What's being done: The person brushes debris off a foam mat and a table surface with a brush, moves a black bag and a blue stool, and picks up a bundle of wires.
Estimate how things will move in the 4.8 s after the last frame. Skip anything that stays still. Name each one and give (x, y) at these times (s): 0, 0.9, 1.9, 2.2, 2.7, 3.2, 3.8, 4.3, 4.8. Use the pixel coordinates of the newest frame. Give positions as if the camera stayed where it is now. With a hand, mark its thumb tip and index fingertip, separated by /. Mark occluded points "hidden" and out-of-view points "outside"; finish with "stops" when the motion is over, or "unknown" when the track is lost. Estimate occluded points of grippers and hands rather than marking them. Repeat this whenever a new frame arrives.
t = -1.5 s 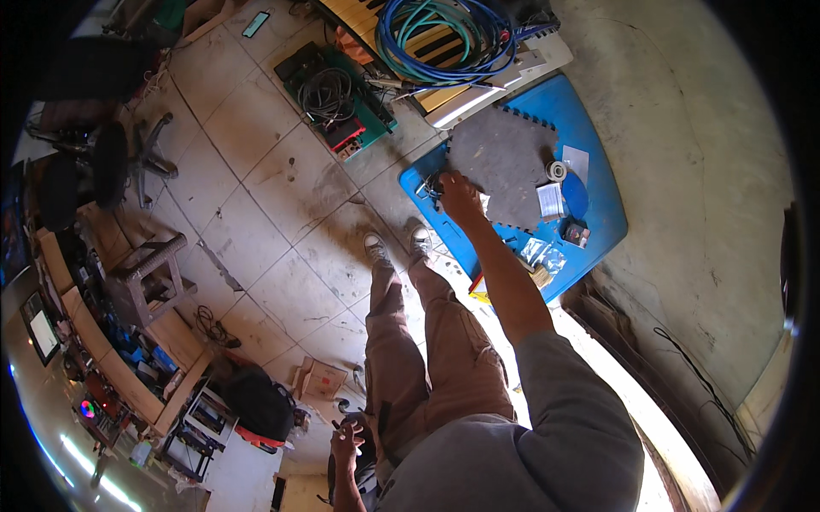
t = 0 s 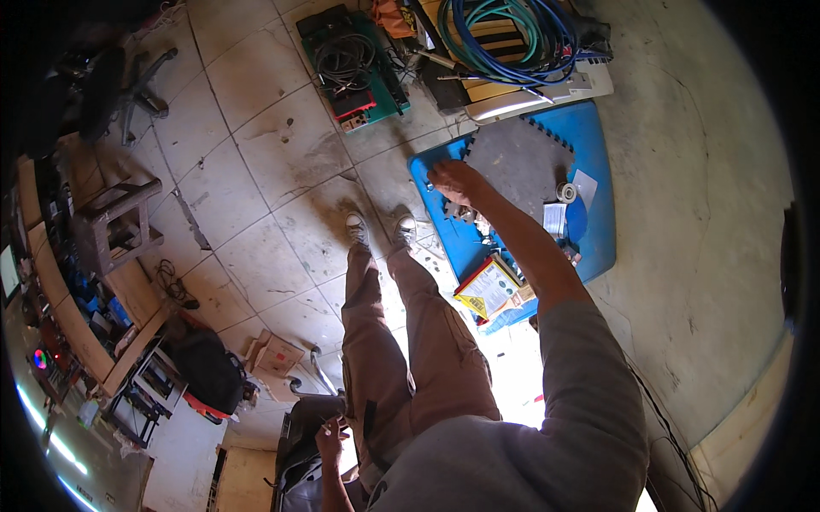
white marker with black cap: (341, 429) (323, 423) (340, 430) (337, 426) (332, 420) (395, 190) (431, 160) (378, 268) (231, 368)
bunch of small metal parts and wires: (437, 178) (478, 216) (448, 185) (441, 179) (447, 195) (478, 213) (525, 243) (375, 269) (212, 378)
left hand: (334, 419)/(340, 418) (318, 413)/(323, 412) (332, 419)/(339, 417) (333, 417)/(338, 416) (324, 413)/(329, 413) (410, 196)/(392, 202) (432, 171)/(423, 162) (388, 285)/(380, 259) (234, 373)/(237, 368)
right hand: (438, 184)/(436, 177) (480, 211)/(477, 211) (436, 179)/(449, 185) (432, 179)/(441, 183) (437, 203)/(444, 206) (533, 257)/(526, 256) (514, 226)/(505, 249) (393, 238)/(381, 248) (216, 327)/(227, 341)

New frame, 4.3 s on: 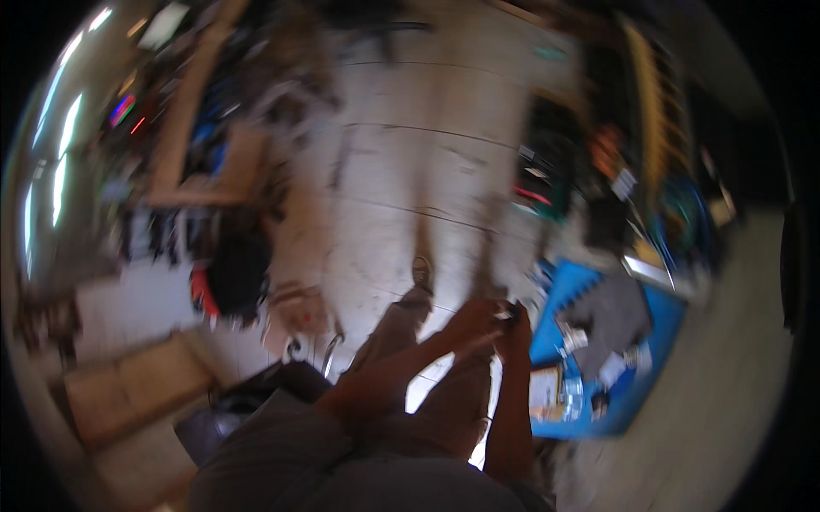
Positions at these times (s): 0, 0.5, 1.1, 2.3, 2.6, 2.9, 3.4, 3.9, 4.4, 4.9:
white marker with black cap: (502, 314) (313, 292) (241, 354) hidden hidden hidden (216, 293) (233, 280) (281, 342) (259, 325)
black bag: (238, 271) (238, 271) (238, 271) (238, 271) (238, 271) (238, 271) (232, 281) (220, 302) (174, 343) (159, 325)
bunch of small metal parts and wires: (511, 311) (331, 273) (226, 284) (228, 323) (245, 315) hidden hidden hidden hidden hidden
left hand: (502, 330)/(507, 309) (314, 298)/(317, 297) (238, 351)/(249, 356) (247, 314)/(248, 306) (236, 313)/(236, 305) (222, 305)/(221, 298) (212, 288)/(215, 280) (230, 273)/(231, 266) (274, 334)/(281, 326) (252, 319)/(260, 311)
right hand: (516, 303)/(504, 303) (327, 252)/(327, 270) (221, 280)/(226, 281) (224, 323)/(228, 324) (243, 317)/(247, 315) (243, 324)/(248, 319) (227, 305)/(228, 314) (210, 311)/(213, 315) (145, 317)/(144, 328) (132, 305)/(135, 307)

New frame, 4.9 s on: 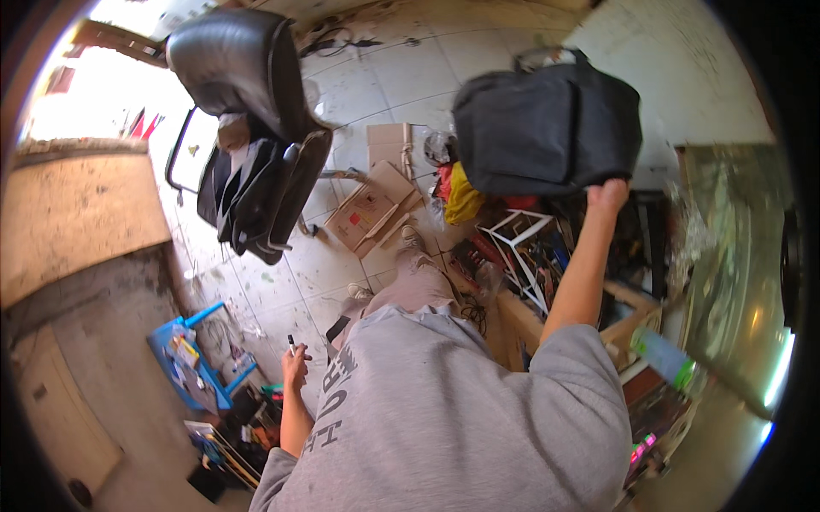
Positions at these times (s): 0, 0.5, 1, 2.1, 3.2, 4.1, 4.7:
white marker with black cap: (292, 346) (315, 371) (290, 372) (198, 371) (203, 322) (174, 357) (179, 343)
black bag: (546, 131) (522, 159) (533, 167) stops
white tape roll: hidden hidden hidden hidden (188, 377) (179, 367) (186, 353)
left hand: (302, 345)/(305, 349) (323, 370)/(325, 373) (278, 368)/(292, 355) (247, 410)/(253, 405) (190, 374)/(187, 381) (177, 366)/(173, 365) (185, 363)/(178, 367)
right hand: (620, 162)/(617, 149) (543, 153)/(555, 144) (320, 306)/(319, 302) (203, 378)/(212, 372) (205, 330)/(210, 328) (177, 365)/(181, 360) (182, 351)/(185, 351)

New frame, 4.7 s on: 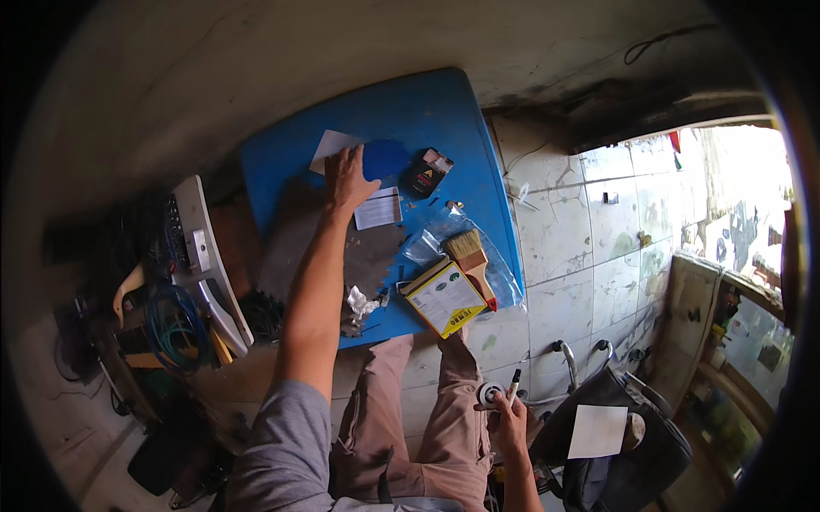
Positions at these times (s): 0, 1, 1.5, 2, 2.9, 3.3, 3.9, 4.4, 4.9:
white marker with black cap: (514, 385) (556, 437) (545, 511) outside outside outside outside (503, 508) (524, 450)
white tape roll: (489, 394) (525, 439) (540, 507) outside outside outside hidden hidden hidden
blue oval plate: (382, 159) (506, 433) (538, 507) outside outside outside hidden hidden hidden
left hand: (377, 180)/(360, 142) (482, 402)/(508, 417) (542, 489)/(532, 494) (542, 479)/(525, 474) outside/(499, 507) outside outside/(443, 506) (387, 489)/(380, 483) (359, 482)/(359, 478)
right hand: (499, 394)/(494, 400) (541, 448)/(530, 438) outside/(534, 506) outside outside outside outside (497, 509)/(497, 508) (511, 458)/(514, 452)

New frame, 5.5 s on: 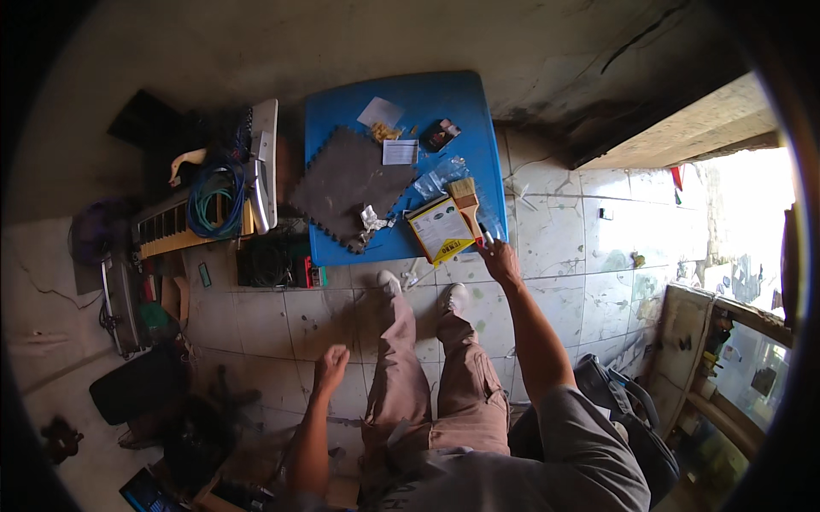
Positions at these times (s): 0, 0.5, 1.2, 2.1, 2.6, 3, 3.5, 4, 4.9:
white marker with black cap: (488, 239) (475, 233) (493, 222) (478, 169) (466, 177) (428, 178) (446, 151) (469, 119) (434, 137)
gray interlocking foam mat: (350, 187) (355, 187) (357, 187) (357, 187) (357, 187) (357, 187) (357, 187) (359, 192) (366, 181)
small black box: (441, 134) (441, 134) (441, 134) (441, 134) (441, 134) (441, 134) (441, 134) (462, 145) (565, 209)
clear plastic bag: (441, 177) (441, 177) (441, 177) (462, 196) (457, 194) (444, 184) stops
left hand: (348, 353)/(344, 351) (342, 225)/(326, 239) (416, 211)/(410, 209) (422, 183)/(421, 180) (414, 181)/(412, 184) (400, 190)/(410, 189) (395, 182)/(405, 189) (329, 231)/(329, 242) (333, 209)/(334, 220)
right hand: (480, 248)/(489, 249) (453, 252)/(481, 231) (473, 228)/(493, 226) (476, 182)/(482, 182) (465, 191)/(469, 188) (436, 191)/(443, 190) (432, 166)/(445, 169) (453, 140)/(476, 130) (420, 150)/(441, 150)

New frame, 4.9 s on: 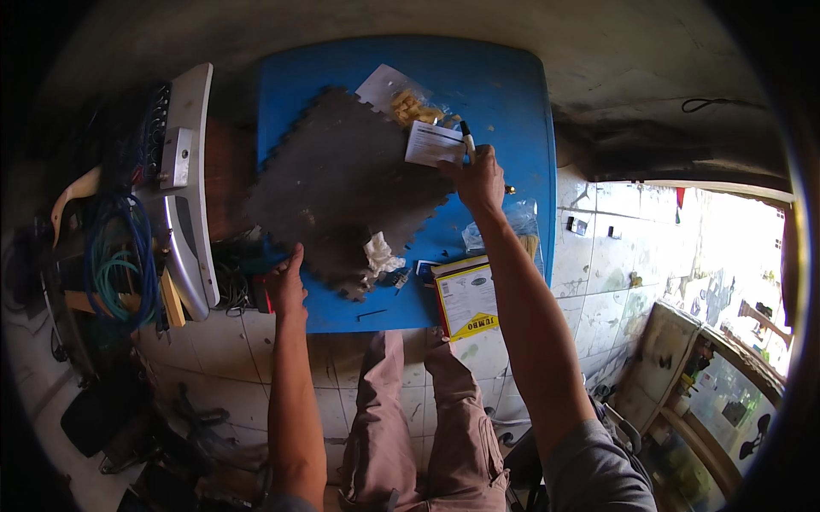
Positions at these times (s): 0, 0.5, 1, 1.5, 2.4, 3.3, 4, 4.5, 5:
white marker with black cap: (468, 141) (503, 153) (612, 286) (542, 296) (415, 282) (384, 307) (364, 290) (376, 278) (391, 264)
gray interlocking foam mat: (346, 189) (329, 188) (216, 176) (322, 421) (284, 400) (296, 392) (293, 350) (286, 337) (297, 340)
white printed leaflet: (434, 146) (476, 136) (591, 252) (509, 291) stops
left hand: (299, 245)/(301, 261) (321, 242)/(318, 244) (196, 347)/(177, 292) (294, 495)/(294, 471) (316, 449)/(312, 450) (322, 441)/(323, 441) (315, 403)/(312, 396) (319, 399)/(320, 398) (321, 397)/(323, 391)
right hand: (444, 161)/(472, 161) (487, 164)/(497, 167) (592, 282)/(579, 285) (531, 307)/(537, 313) (423, 293)/(425, 282) (403, 288)/(402, 285) (380, 298)/(375, 288) (340, 410)/(340, 397) (406, 285)/(399, 266)

